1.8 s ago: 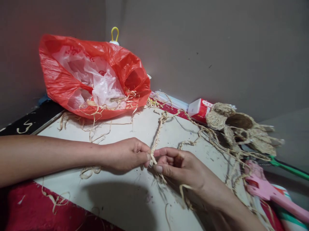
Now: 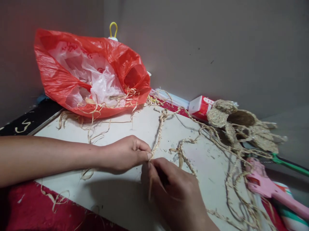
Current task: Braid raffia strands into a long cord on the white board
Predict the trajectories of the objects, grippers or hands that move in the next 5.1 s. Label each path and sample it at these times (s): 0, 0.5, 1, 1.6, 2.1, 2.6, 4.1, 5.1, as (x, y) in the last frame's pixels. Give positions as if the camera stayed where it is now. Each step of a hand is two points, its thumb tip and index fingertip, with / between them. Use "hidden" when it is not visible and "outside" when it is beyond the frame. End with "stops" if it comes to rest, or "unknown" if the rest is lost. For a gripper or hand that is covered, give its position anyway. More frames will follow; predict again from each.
left hand: (153, 158)/(143, 165) (154, 159)/(139, 166) (156, 154)/(148, 165) (153, 157)/(145, 166) (152, 155)/(143, 163) (150, 169)/(148, 176) (146, 158)/(146, 171) (132, 123)/(129, 128)
right hand: (151, 166)/(151, 179) (157, 174)/(148, 177) unknown

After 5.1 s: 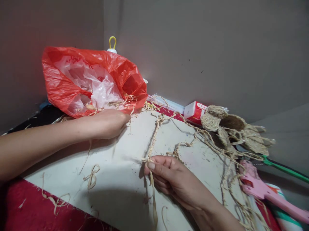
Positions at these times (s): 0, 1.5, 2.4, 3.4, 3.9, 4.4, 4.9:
braided raffia cord: (152, 144) (152, 144) (147, 142) (147, 149) (147, 152) (145, 145) (152, 145)
loose raffia strand: hidden hidden hidden hidden (118, 121) (160, 156) (154, 164)
left hand: (130, 128)/(128, 132) (151, 161)/(147, 173) (143, 159)/(139, 169) unknown
right hand: (146, 162)/(146, 175) (149, 162)/(148, 176) (164, 122)/(166, 129) (110, 129)/(108, 129) (117, 127)/(118, 127) (158, 148)/(167, 157) (157, 165)/(162, 176)

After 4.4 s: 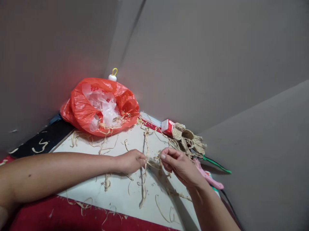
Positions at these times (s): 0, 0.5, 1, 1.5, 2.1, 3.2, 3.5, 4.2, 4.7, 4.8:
braided raffia cord: (146, 153) (152, 152) (151, 152) (152, 151) (151, 152) (147, 152) (148, 152) (152, 149) stops
loose raffia strand: (159, 158) (153, 165) (151, 166) hidden hidden hidden hidden hidden hidden hidden
left hand: (146, 162)/(143, 169) (153, 162)/(145, 168) (152, 163)/(144, 169) (151, 164)/(145, 169) (149, 166)/(144, 171) (145, 168)/(143, 171) (148, 167)/(145, 173) (155, 162)/(149, 172) (153, 162)/(149, 172) (152, 162)/(147, 170)
right hand: (158, 154)/(162, 159) (154, 166)/(158, 173) (155, 168)/(158, 175) (151, 166)/(149, 166) (150, 168)/(154, 180) (143, 173)/(141, 179) (141, 180)/(137, 179) (146, 164)/(142, 167) (150, 164)/(155, 176) (151, 161)/(157, 175)

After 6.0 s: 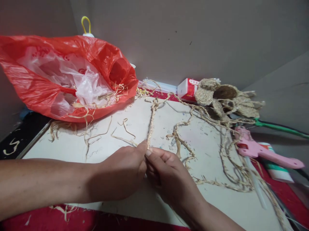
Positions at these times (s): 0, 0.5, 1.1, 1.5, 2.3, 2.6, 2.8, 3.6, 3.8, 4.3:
left hand: (145, 158)/(148, 162) (144, 139)/(146, 143) (145, 150)/(147, 164) (146, 153)/(146, 162) (149, 153)/(143, 162) (155, 154)/(146, 162) (156, 154)/(146, 159) (154, 156)/(145, 160) (157, 157)/(150, 163) (154, 148)/(146, 157)
right hand: (145, 149)/(155, 169) (148, 146)/(148, 159) (147, 148)/(148, 164) (146, 152)/(149, 166) (147, 158)/(150, 176) (141, 170)/(146, 181) (139, 179)/(142, 189) (147, 146)/(153, 166) (147, 145)/(154, 167) (150, 145)/(161, 164)

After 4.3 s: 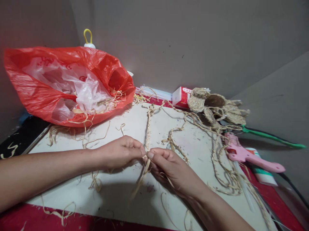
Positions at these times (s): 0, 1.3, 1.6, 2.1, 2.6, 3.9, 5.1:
loose raffia strand: hidden (127, 136) (125, 136) (121, 158) (129, 178) hidden hidden
left hand: (150, 153)/(143, 161) (123, 137)/(121, 139) (120, 134)/(121, 137) (138, 154)/(132, 153) (146, 169)/(139, 165) (157, 152)/(145, 162) (150, 158)/(142, 156)
right hand: (146, 150)/(157, 169) (148, 151)/(159, 166) (148, 151)/(159, 166) (148, 151)/(158, 165) (147, 151)/(155, 166) (147, 152)/(150, 167) (147, 153)/(153, 169)

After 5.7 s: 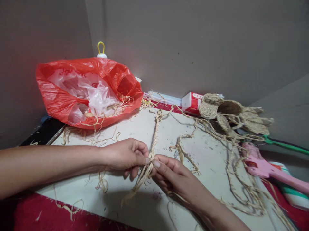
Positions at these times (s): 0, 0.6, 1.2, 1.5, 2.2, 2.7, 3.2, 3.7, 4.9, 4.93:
left hand: (157, 163)/(149, 163) (149, 162)/(148, 167) (148, 166)/(146, 171) (150, 174)/(149, 178) (144, 173)/(148, 172) (147, 169)/(149, 162) (150, 165)/(152, 166) (150, 174)/(152, 175) (150, 165)/(145, 173) (151, 165)/(145, 172)
right hand: (152, 159)/(154, 175) (151, 159)/(154, 175) (149, 158)/(159, 177) (149, 158)/(160, 179) (149, 161)/(157, 176) (150, 161)/(158, 178) (150, 161)/(156, 178) (151, 161)/(156, 177) (147, 164)/(148, 177) (147, 164)/(147, 176)

